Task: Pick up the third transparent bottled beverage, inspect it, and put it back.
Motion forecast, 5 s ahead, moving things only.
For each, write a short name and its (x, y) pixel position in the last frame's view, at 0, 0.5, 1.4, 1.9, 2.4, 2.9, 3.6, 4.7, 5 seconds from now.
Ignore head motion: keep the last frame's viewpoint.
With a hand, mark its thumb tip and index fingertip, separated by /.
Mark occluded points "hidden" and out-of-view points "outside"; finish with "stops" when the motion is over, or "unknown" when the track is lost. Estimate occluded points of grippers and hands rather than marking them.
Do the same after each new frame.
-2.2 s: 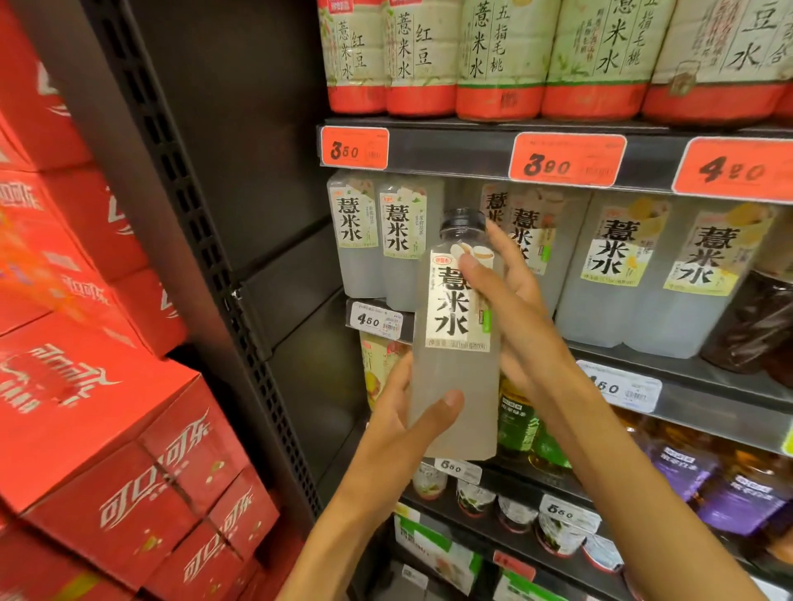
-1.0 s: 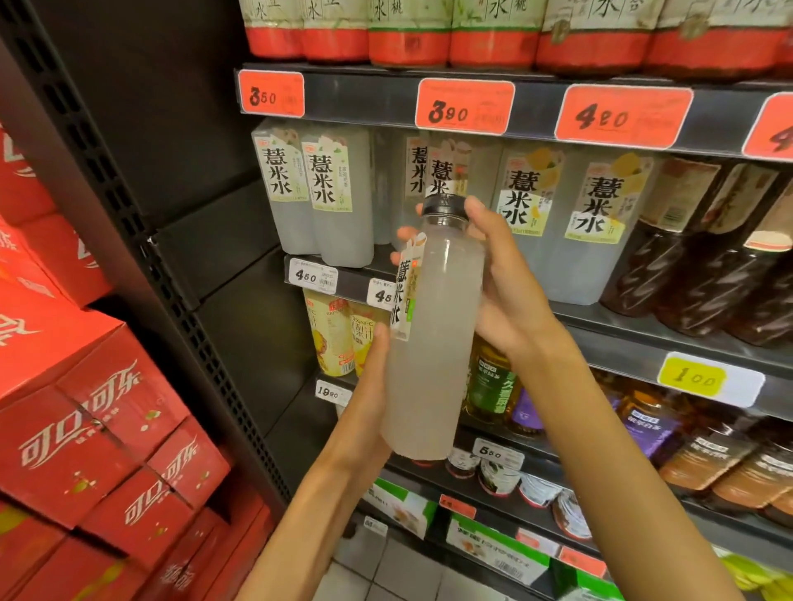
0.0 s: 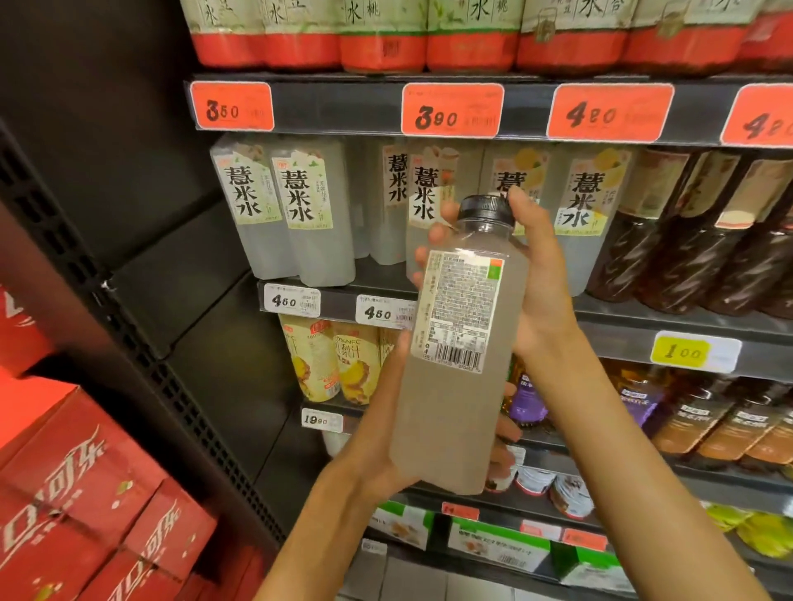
cloudy barley water bottle with black cap: (460, 348) (431, 338) (460, 339) (413, 340) (432, 332) (422, 301) (436, 312) (461, 303) (455, 310)
left hand: (425, 333)/(499, 370) (439, 334)/(483, 382) (409, 314)/(496, 362) (399, 297)/(468, 307) (445, 392)/(462, 351) (448, 384)/(427, 316) (444, 396)/(440, 331) (471, 331)/(446, 292) (449, 332)/(466, 311)
right hand: (496, 195)/(433, 217) (454, 200)/(425, 216) (464, 215)/(420, 238) (423, 266)/(403, 294) (425, 205)/(375, 220) (434, 216)/(405, 205) (457, 286)/(418, 240) (473, 195)/(454, 199) (493, 182)/(445, 200)

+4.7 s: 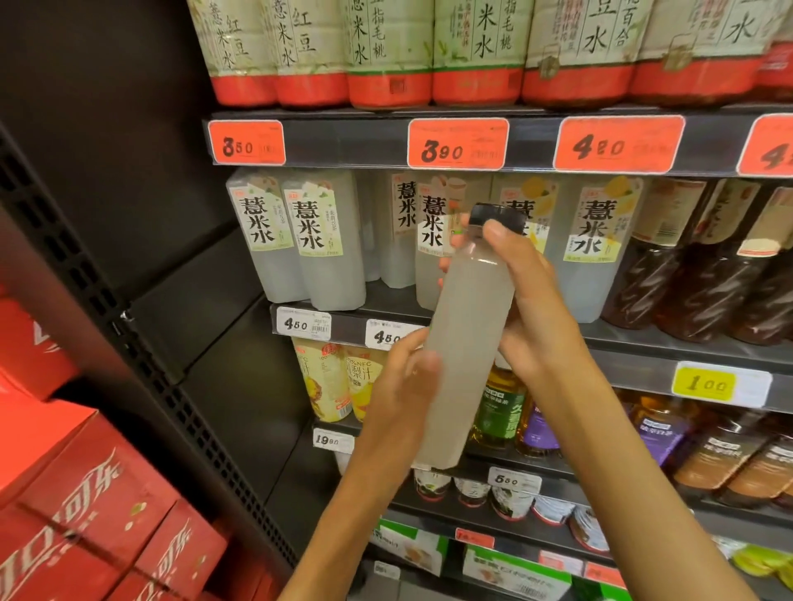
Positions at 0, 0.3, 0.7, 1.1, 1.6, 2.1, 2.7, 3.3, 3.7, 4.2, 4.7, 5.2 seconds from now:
cloudy barley water bottle with black cap: (466, 337) (460, 345) (463, 331) (433, 353) (434, 346) (467, 363) (441, 357) (426, 344) (397, 321) (369, 262) (381, 242) (377, 246)
cloudy barley water bottle with black cap: (440, 233) (440, 233) (440, 233) (440, 233) (440, 233) (440, 233) (440, 233) (440, 233) (440, 233) (440, 233) (440, 233) (418, 220)
left hand: (472, 372)/(453, 321) (450, 373)/(472, 344) (416, 344)/(461, 329) (418, 361)/(487, 411) (402, 351)/(457, 345) (435, 364)/(482, 350) (441, 408)/(463, 375) (444, 417)/(428, 348) (456, 394)/(370, 314) (413, 314)/(350, 270) (422, 283)/(350, 245) (417, 288)/(343, 252)
right hand: (477, 229)/(459, 232) (497, 217)/(451, 232) (454, 228)/(444, 217) (463, 243)/(399, 229) (447, 228)/(421, 242) (478, 234)/(429, 264) (451, 241)/(412, 256) (396, 357)/(399, 266) (375, 281)/(393, 244) (434, 230)/(454, 193) (448, 201)/(484, 231) (445, 194)/(488, 224)

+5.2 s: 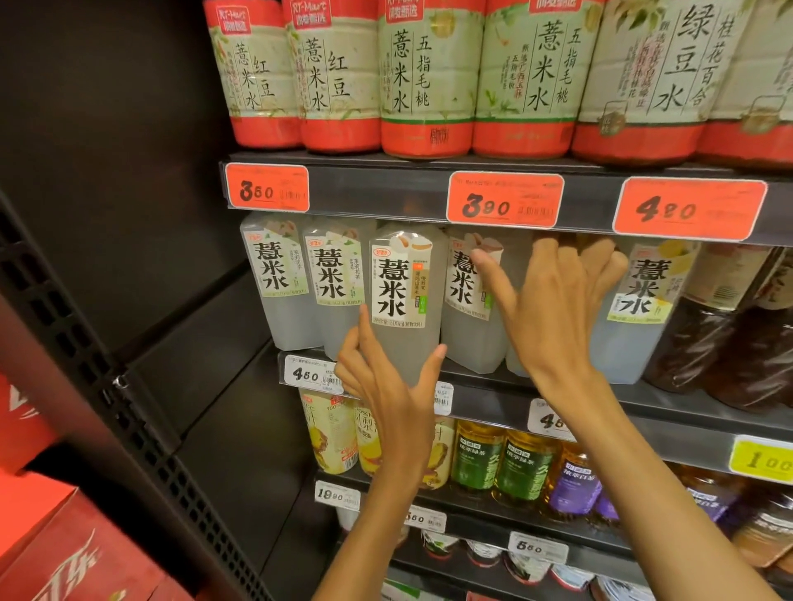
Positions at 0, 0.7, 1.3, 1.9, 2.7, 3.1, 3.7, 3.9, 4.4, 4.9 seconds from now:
cloudy barley water bottle with black cap: (405, 301) (411, 290) (422, 287) (427, 291) stops
cloudy barley water bottle with black cap: (478, 297) (489, 305) (489, 305) (490, 312) (484, 429) (498, 468) (546, 518) (515, 466) (548, 510) (554, 498)
left hand: (444, 343)/(364, 304) (445, 326)/(366, 302) (425, 330)/(382, 297) (517, 382)/(442, 340) (511, 502)/(426, 423) (500, 541)/(495, 476) (482, 483)/(515, 447) (447, 440)/(488, 423) (491, 463)/(536, 466) (477, 440)/(553, 477)
right hand: (482, 247)/(528, 280) (489, 245)/(529, 273) (484, 255)/(524, 274) (485, 254)/(525, 274) (478, 343)/(482, 307) (507, 315)/(452, 315) (570, 342)/(467, 314) (493, 329)/(466, 302) (551, 297)/(487, 315) (548, 298)/(461, 298)

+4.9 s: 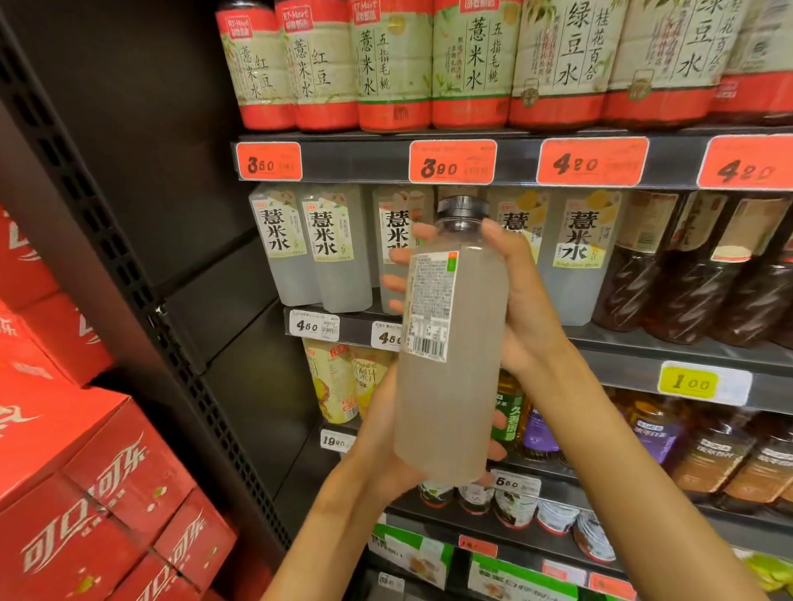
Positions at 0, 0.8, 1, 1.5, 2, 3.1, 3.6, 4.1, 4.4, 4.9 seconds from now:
cloudy barley water bottle with black cap: (451, 343) (453, 338) (451, 335) (453, 327) (462, 331) (433, 302) (437, 318) (418, 295) (430, 335) (437, 331)
left hand: (429, 346)/(489, 375) (416, 330)/(480, 347) (409, 324)/(461, 321) (418, 321)/(460, 326) (416, 329)/(458, 318) (432, 354)/(420, 306) (456, 356)/(419, 295) (451, 365)/(417, 308) (442, 407)/(447, 355) (440, 358)/(472, 380)
right hand: (461, 221)/(411, 234) (460, 221)/(437, 239) (456, 221)/(435, 242) (463, 210)/(447, 224) (492, 234)/(436, 254) (438, 241)/(416, 216) (415, 351)/(394, 235) (407, 287)/(405, 225) (423, 280)/(396, 246) (453, 283)/(418, 246)

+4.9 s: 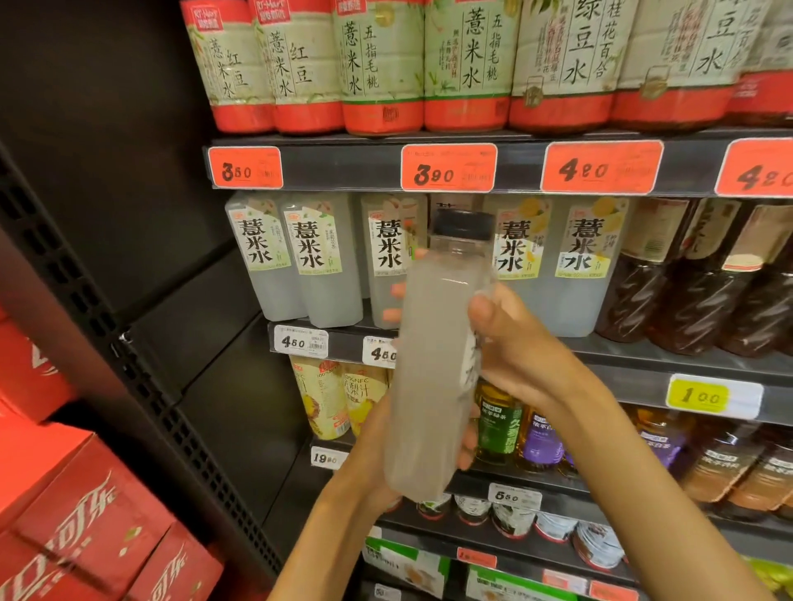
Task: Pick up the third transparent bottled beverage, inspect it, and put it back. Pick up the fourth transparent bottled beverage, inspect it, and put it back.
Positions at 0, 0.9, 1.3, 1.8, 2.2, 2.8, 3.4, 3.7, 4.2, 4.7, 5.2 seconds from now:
cloudy barley water bottle with black cap: (437, 358) (467, 299) (461, 297) (455, 292) (430, 292) (444, 267) (443, 262) stops
lemon barley water bottle with yellow cap: (517, 258) (517, 258) (517, 258) (517, 258) (517, 258) (517, 258) (517, 258) (517, 258) (528, 258) (541, 273) (576, 313)
left hand: (439, 381)/(475, 406) (419, 293)/(358, 254) (418, 285)/(357, 257) (405, 304)/(348, 269) (464, 366)/(391, 303) (474, 312)/(411, 278) (463, 321)/(408, 281) (520, 338)/(481, 299) (526, 332)/(470, 292) (549, 342)/(478, 300) (566, 407)/(500, 339)
right hand: (458, 313)/(413, 262) (442, 250)/(494, 221) (427, 253)/(487, 224) (425, 249)/(486, 228) (399, 239)/(459, 225) (423, 237)/(473, 226) (465, 260)/(500, 211) (500, 219)/(545, 248) (488, 237)/(555, 244) (505, 228)/(559, 238) (533, 239)/(542, 217)

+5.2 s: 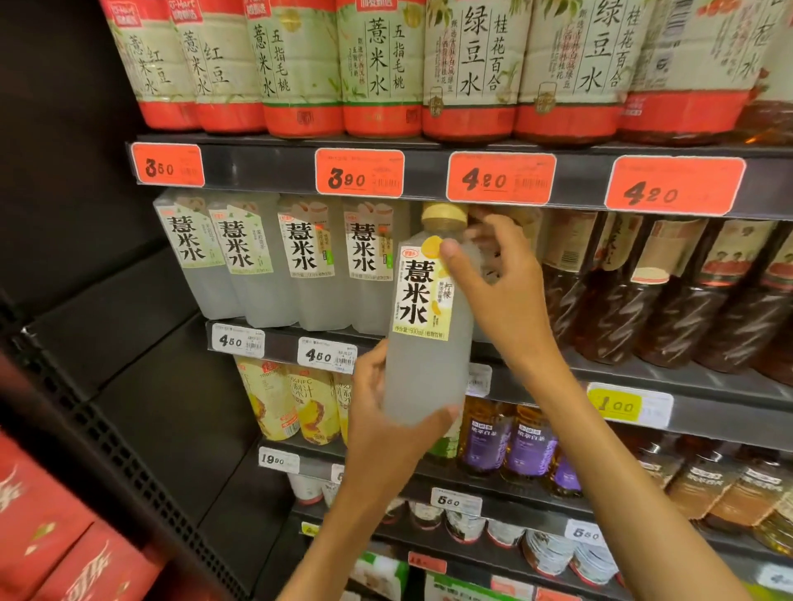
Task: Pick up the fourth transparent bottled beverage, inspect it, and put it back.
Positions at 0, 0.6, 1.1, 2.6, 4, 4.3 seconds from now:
lemon barley water bottle with yellow cap: (431, 318) (428, 394) (435, 435) (505, 485) (540, 461) (557, 423)
left hand: (463, 412)/(408, 343) (469, 504)/(444, 417) (403, 462)/(436, 419) (472, 451)/(559, 513) (450, 402)/(522, 411) (459, 392)/(532, 440)
right hand: (441, 245)/(457, 224) (443, 253)/(434, 258) (457, 278)/(432, 287) (526, 278)/(484, 285) (538, 290)/(537, 316) (586, 236)/(537, 244)

